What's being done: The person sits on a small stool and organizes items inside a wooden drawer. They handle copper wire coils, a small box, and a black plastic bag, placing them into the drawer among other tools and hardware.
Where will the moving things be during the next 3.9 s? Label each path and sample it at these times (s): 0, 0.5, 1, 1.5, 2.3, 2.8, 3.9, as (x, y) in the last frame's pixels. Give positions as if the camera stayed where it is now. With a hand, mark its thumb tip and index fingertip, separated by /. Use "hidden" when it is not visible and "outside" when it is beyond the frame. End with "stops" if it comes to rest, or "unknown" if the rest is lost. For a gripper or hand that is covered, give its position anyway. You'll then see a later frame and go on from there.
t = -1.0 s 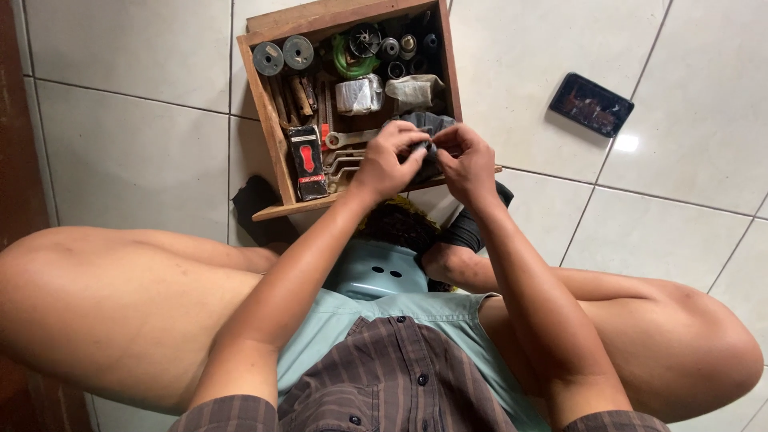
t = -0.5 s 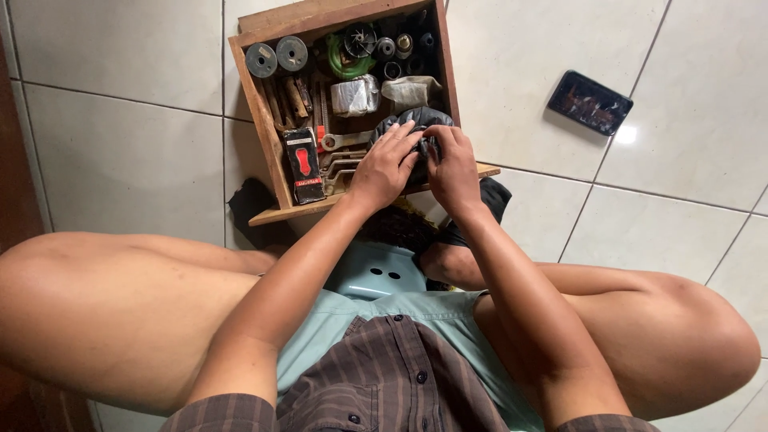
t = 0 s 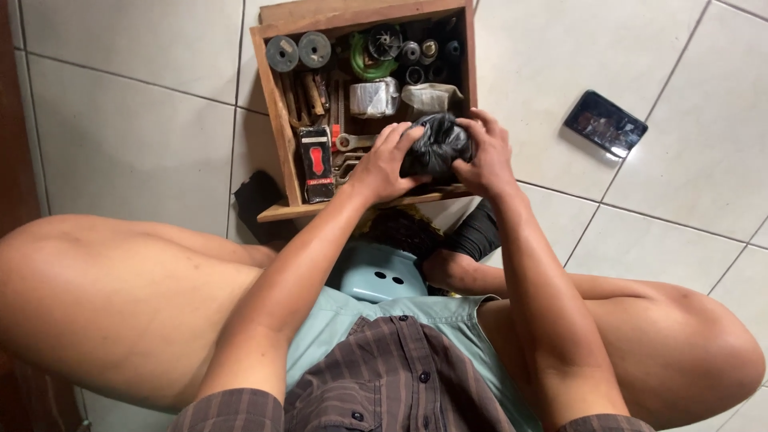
black plastic bag: (439, 146) (406, 148) (392, 143) (380, 137) (397, 138) (391, 120) (284, 119)
left hand: (429, 180)/(425, 128) (407, 145)/(390, 126) (381, 141)/(384, 103) (384, 152)/(384, 116) (394, 148)/(371, 114) (386, 118)/(371, 88) (284, 121)/(258, 82)
right hand: (459, 163)/(456, 121) (402, 128)/(405, 99) (379, 166)/(399, 107) (380, 161)/(391, 107) (401, 146)/(425, 98) (382, 134)/(409, 105) (399, 108)/(389, 100)

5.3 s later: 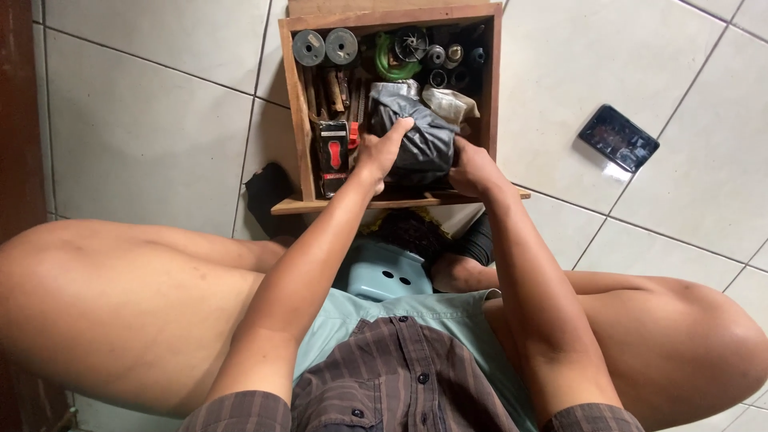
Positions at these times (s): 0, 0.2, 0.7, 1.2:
left hand: (413, 122)/(379, 126) (410, 136)/(379, 152) (427, 148)/(427, 113) (424, 151)/(424, 116)
right hand: (447, 167)/(441, 143) (459, 166)/(454, 131) (425, 166)/(434, 116) (418, 168)/(429, 117)

